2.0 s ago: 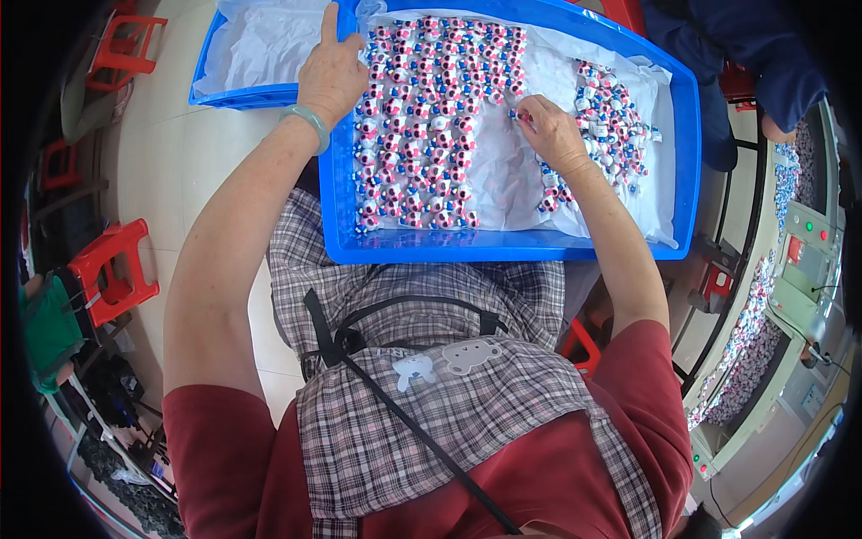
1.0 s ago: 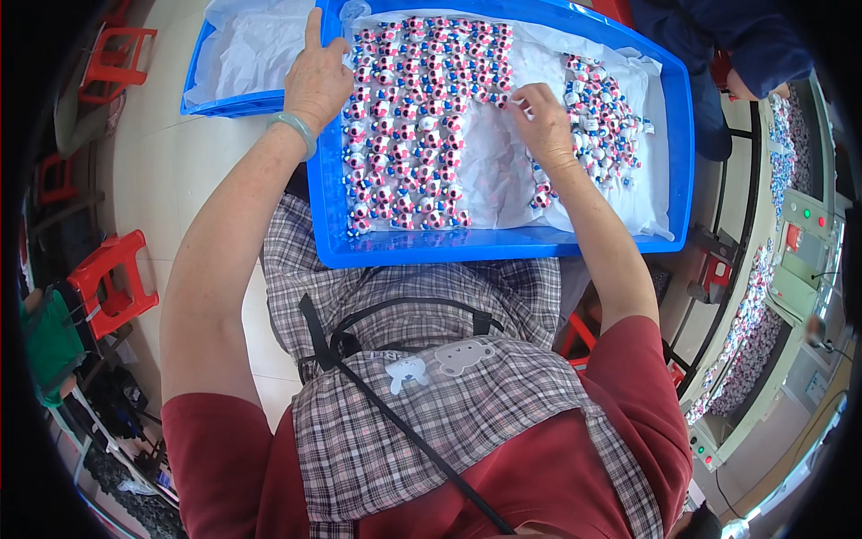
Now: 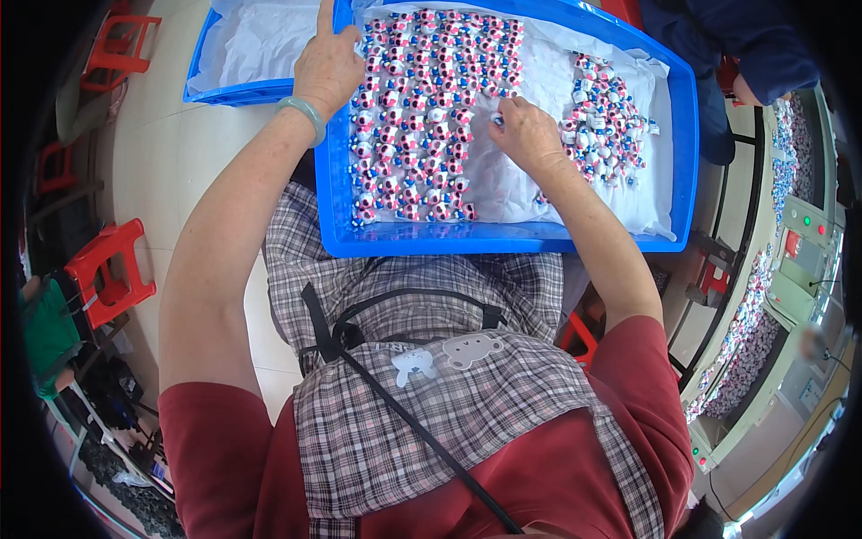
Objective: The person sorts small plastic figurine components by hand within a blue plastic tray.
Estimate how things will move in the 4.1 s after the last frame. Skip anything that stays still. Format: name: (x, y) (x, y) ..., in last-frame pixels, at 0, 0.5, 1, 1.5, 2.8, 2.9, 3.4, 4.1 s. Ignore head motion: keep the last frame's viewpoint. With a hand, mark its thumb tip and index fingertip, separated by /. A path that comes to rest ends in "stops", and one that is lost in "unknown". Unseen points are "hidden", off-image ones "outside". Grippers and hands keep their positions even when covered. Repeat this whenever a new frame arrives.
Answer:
small white, pink and blue figurine: hidden hidden hidden (554, 138) (514, 109) stops
small white, pink and blue figurine: hidden hidden hidden hidden hidden (552, 137) (546, 146) (482, 128)
left hand: (350, 54)/(358, 36) (350, 55)/(360, 37) (351, 55)/(358, 41) (347, 53)/(352, 35) (349, 53)/(356, 37) (341, 51)/(348, 36) (350, 52)/(352, 23) (470, 129)/(478, 116)
right hand: (490, 123)/(503, 109) (488, 128)/(486, 111) (491, 116)/(501, 96) (550, 135)/(547, 126) (525, 111)/(530, 105) (553, 120)/(549, 108) (544, 152)/(538, 139) (493, 118)/(486, 117)

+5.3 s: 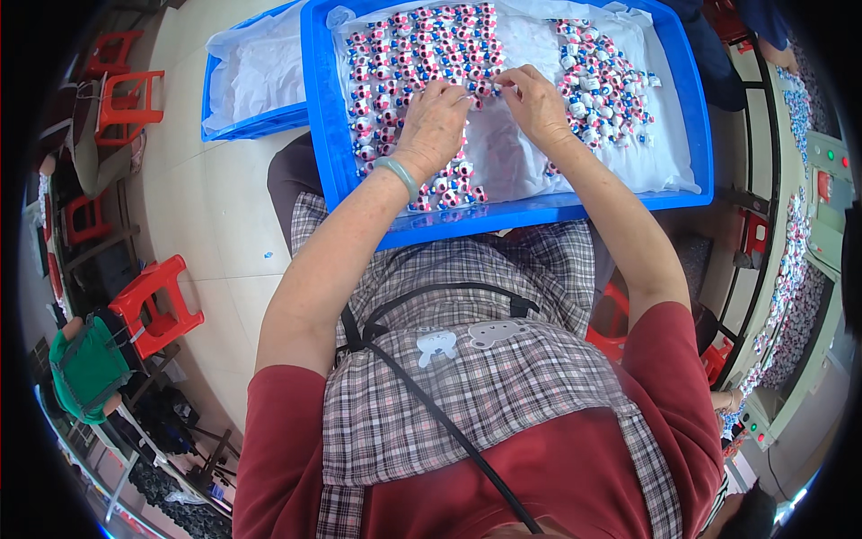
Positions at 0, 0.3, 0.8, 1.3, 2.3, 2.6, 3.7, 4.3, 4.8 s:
small white, pink and blue figurine: hidden hidden (543, 139) (494, 113) (495, 91) (494, 102) stops
small white, pink and blue figurine: hidden hidden hidden hidden hidden hidden (471, 141) (472, 125) (479, 124)
left hand: (458, 117)/(468, 103) (457, 122)/(466, 106) (471, 131)/(482, 119) (468, 136)/(480, 122) (477, 137)/(489, 119) (465, 133)/(477, 118) (437, 118)/(445, 106) (436, 120)/(443, 109) (452, 119)/(459, 106)
right hand: (505, 90)/(500, 82) (506, 89)/(494, 83) (545, 149)/(532, 136) (492, 100)/(491, 100) (491, 91)/(500, 85) (563, 110)/(569, 97) (478, 144)/(470, 129) (481, 135)/(470, 118) (480, 127)/(479, 114)

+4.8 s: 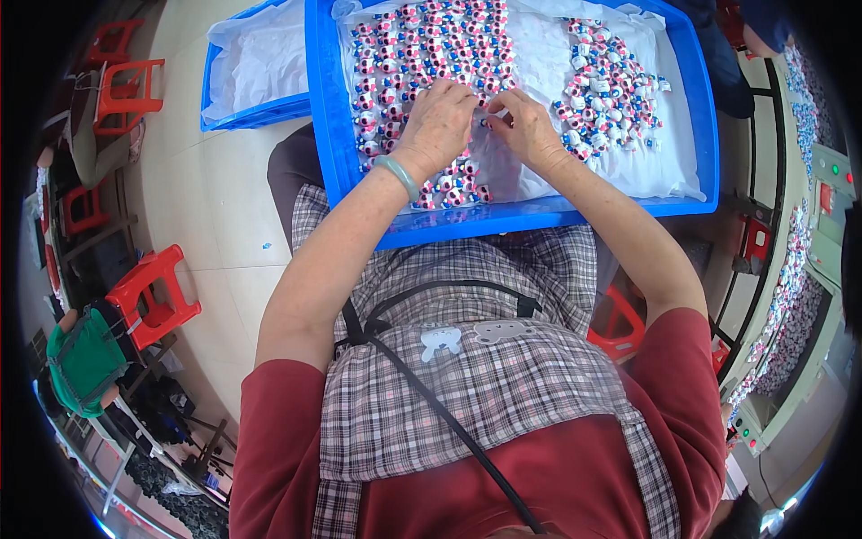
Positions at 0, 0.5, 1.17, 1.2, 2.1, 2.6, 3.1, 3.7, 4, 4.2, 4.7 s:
left hand: (466, 115)/(474, 102) (473, 115)/(479, 103) (476, 101)/(475, 94) (476, 101)/(476, 94) (472, 104)/(474, 92) (457, 97)/(470, 90) (453, 90)/(461, 80) (464, 89)/(465, 76) (458, 99)/(459, 88) (468, 122)/(472, 110) (482, 126)/(496, 111)
right hand: (493, 124)/(493, 111) (494, 129)/(493, 108) (490, 133)/(490, 113) (490, 133)/(489, 112) (494, 126)/(501, 109) (523, 94)/(513, 78) (524, 95)/(511, 78) (523, 95)/(509, 79) (529, 101)/(518, 83) (561, 104)/(552, 92) (563, 170)/(550, 164)

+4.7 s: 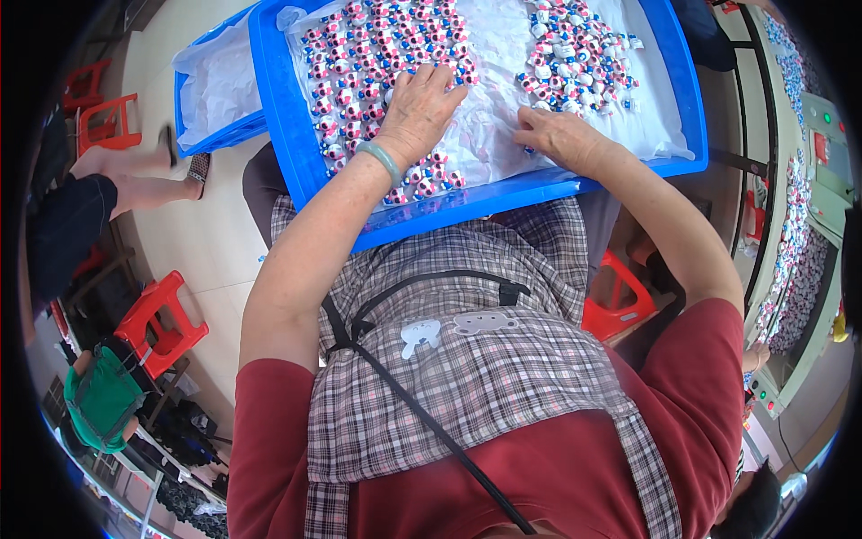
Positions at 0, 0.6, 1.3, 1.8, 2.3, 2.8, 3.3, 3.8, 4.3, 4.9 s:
small white, pink and blue figurine: (528, 143) (453, 119) stops
small white, pink and blue figurine: hidden hidden hidden (507, 98) (449, 129) (458, 136) stops
small white, pink and blue figurine: hidden hidden hidden hidden hidden (540, 127) (540, 127) (540, 128) (499, 98) (499, 99)
left hand: (448, 109)/(460, 91) (319, 136)/(315, 112) (320, 139)/(321, 118) (322, 136)/(322, 118) (325, 133)/(325, 117) (324, 131)/(324, 115) (325, 138)/(323, 122) (326, 138)/(325, 121) (326, 134)/(325, 119) (336, 135)/(337, 119)
right hand: (540, 142)/(525, 138) (466, 126)/(455, 111) (494, 95)/(492, 82) (514, 101)/(499, 89) (474, 137)/(457, 130) (534, 101)/(520, 91) (548, 114)/(545, 110) (541, 115)/(531, 107) (508, 105)/(495, 82) (512, 102)/(502, 90)

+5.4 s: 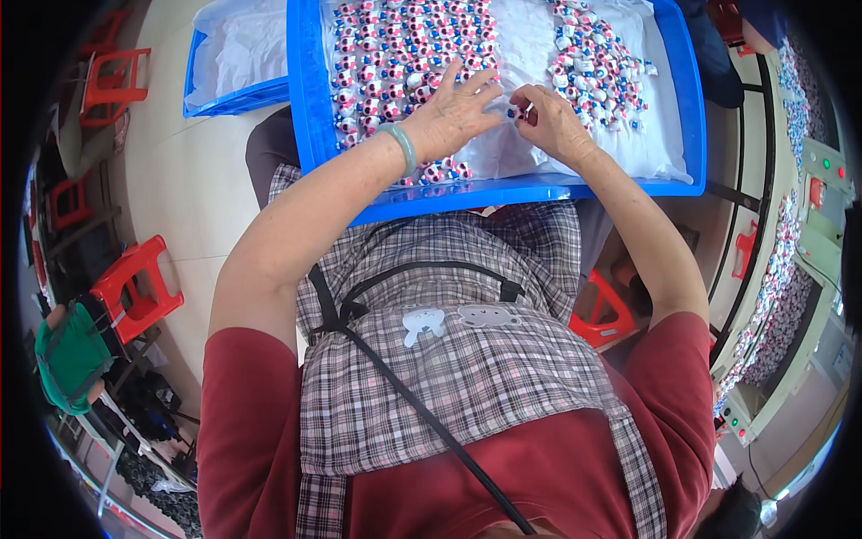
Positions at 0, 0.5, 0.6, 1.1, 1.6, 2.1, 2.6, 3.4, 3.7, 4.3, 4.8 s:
small white, pink and blue figurine: (519, 115) (512, 132) (503, 138) (481, 138) (469, 134) stops
small white, pink and blue figurine: hidden hidden hidden hidden hidden hidden (545, 133) (508, 127) (517, 117) (511, 123) (463, 148)
left hand: (470, 128)/(487, 118) (468, 124)/(485, 110) (468, 122)/(485, 108) (459, 118)/(470, 109) (454, 114)/(462, 104) (457, 109)/(464, 98) (454, 114)/(463, 109) (461, 134)/(467, 121) (465, 134)/(472, 125) (343, 89)/(345, 74) (328, 112)/(332, 101)
right hand: (522, 119)/(517, 100) (513, 135)/(509, 121) (505, 143)/(500, 129) (485, 143)/(479, 130) (487, 135)/(476, 132) (500, 115)/(483, 101) (555, 96)/(544, 86) (522, 133)/(513, 126) (529, 123)/(522, 116) (513, 127)/(508, 114) (478, 156)/(461, 142)

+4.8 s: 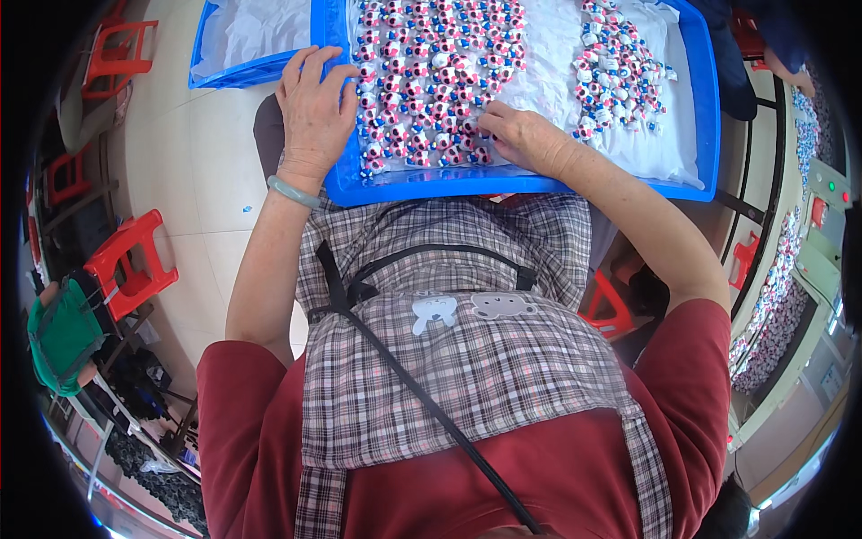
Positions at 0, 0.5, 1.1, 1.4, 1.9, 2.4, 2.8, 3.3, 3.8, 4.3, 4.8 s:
small white, pink and blue figurine: hidden (580, 134) (577, 134) (506, 143) (497, 153) stops
small white, pink and blue figurine: hidden hidden hidden hidden hidden hidden hidden (586, 83) (556, 8) outside outside
left hand: (348, 84)/(354, 73) (344, 82)/(351, 72) (346, 83)/(354, 74) (346, 84)/(354, 72) (348, 82)/(357, 74) (349, 82)/(354, 65) (358, 52)/(361, 17) (348, 55)/(347, 22) (350, 63)/(353, 35) (353, 66)/(356, 39) (353, 67)/(356, 44)
right hand: (497, 141)/(482, 126) (558, 104)/(554, 94) (577, 139)/(572, 127) (507, 150)/(506, 133) (511, 155)/(506, 145) (572, 130)/(564, 121) (612, 118)/(608, 106) (589, 101)/(583, 91) (544, 10)/outside outside/(546, 0) outside

